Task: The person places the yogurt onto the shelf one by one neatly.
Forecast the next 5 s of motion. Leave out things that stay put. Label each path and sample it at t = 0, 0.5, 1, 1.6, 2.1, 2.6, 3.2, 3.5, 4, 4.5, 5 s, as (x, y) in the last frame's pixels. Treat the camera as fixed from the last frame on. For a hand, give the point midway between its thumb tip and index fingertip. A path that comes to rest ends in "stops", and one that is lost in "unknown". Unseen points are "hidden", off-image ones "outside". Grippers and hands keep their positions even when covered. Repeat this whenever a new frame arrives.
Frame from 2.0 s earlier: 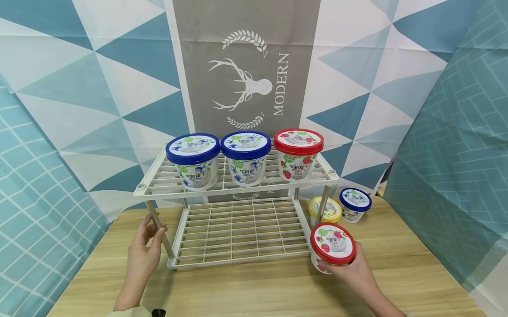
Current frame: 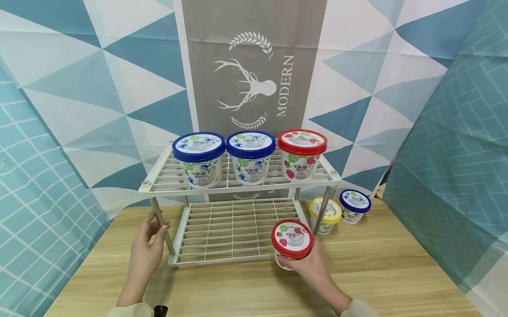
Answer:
red-lidded yogurt cup: (292, 245) (284, 243) (276, 240) (265, 236) (259, 234) (252, 232) (248, 233) (246, 233) (242, 231) (239, 230) (235, 229)
right hand: (288, 247) (281, 246) (272, 243) (261, 239) (253, 237) (248, 235) (244, 234) (241, 234) (236, 234) (233, 233) (228, 232)

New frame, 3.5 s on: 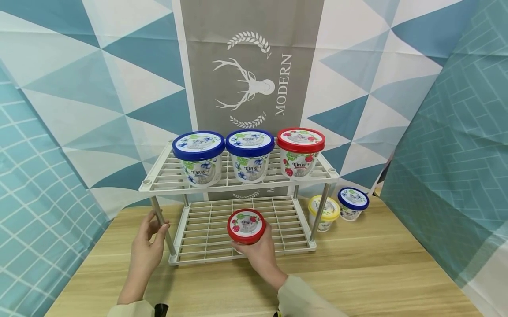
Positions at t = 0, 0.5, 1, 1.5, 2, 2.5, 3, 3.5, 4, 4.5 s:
red-lidded yogurt cup: (246, 231) (242, 230) (239, 229) (235, 228) (231, 227) (228, 227) (223, 228) (217, 228) (212, 227) (212, 227)
right hand: (241, 232) (236, 232) (232, 231) (228, 230) (224, 230) (221, 230) (215, 230) (209, 230) (205, 229) (205, 230)

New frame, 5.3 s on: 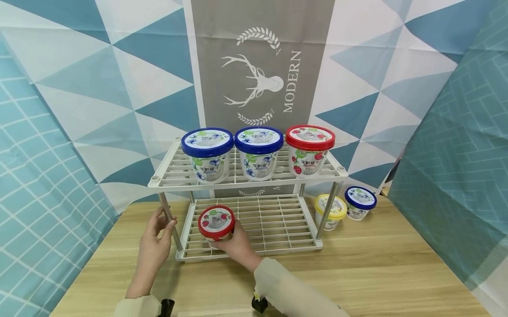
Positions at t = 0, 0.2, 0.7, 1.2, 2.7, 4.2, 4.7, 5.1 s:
right hand: (213, 231) (213, 232) (214, 232) (238, 230) (335, 235) (336, 218) (330, 216) (327, 215)

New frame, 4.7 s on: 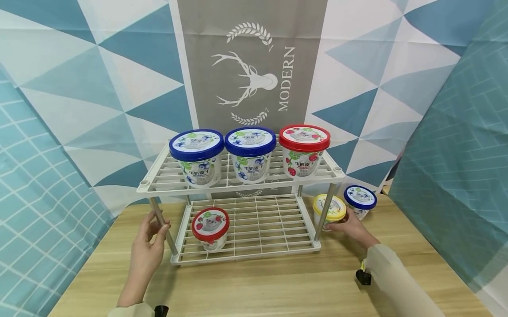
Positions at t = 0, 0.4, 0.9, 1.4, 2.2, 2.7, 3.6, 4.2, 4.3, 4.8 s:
yellow-lidded yogurt cup: (329, 212) (328, 212) (329, 213) (337, 216) (349, 225) (350, 229) (351, 234) (345, 237) (344, 238) (335, 242)
right hand: (329, 217) (326, 215) (327, 215) (333, 217) (347, 226) (348, 230) (348, 236) (344, 241) (343, 241) (334, 244)

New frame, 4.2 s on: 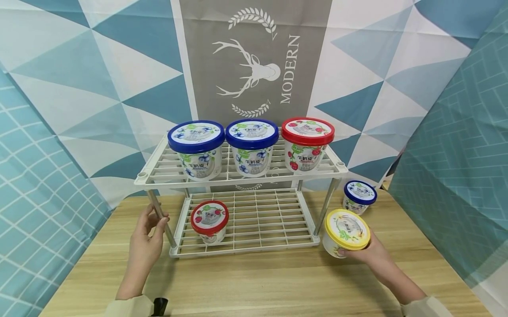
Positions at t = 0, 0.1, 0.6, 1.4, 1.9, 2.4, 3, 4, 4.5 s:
yellow-lidded yogurt cup: (345, 233) (345, 234) (335, 238) (325, 241) (320, 241) (316, 241) (310, 238) (299, 233) (294, 229)
right hand: (344, 237) (343, 237) (334, 240) (323, 244) (319, 243) (314, 243) (308, 240) (295, 235) (290, 230)

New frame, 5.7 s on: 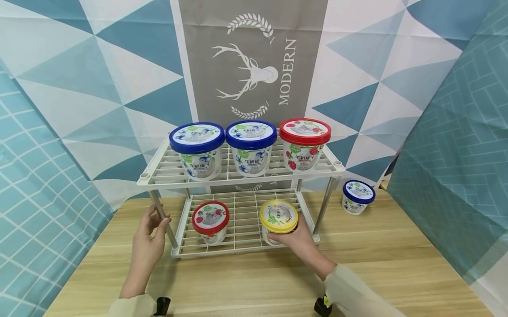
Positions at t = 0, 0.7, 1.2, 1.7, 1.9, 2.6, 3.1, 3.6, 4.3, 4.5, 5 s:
yellow-lidded yogurt cup: (278, 222) (271, 221) (267, 220) (263, 219) (261, 218) (257, 217) (256, 217) (254, 217) (251, 217) stops
right hand: (274, 223) (266, 224) (262, 221) (257, 220) (255, 220) (252, 218) (250, 218) (248, 219) (246, 219) stops

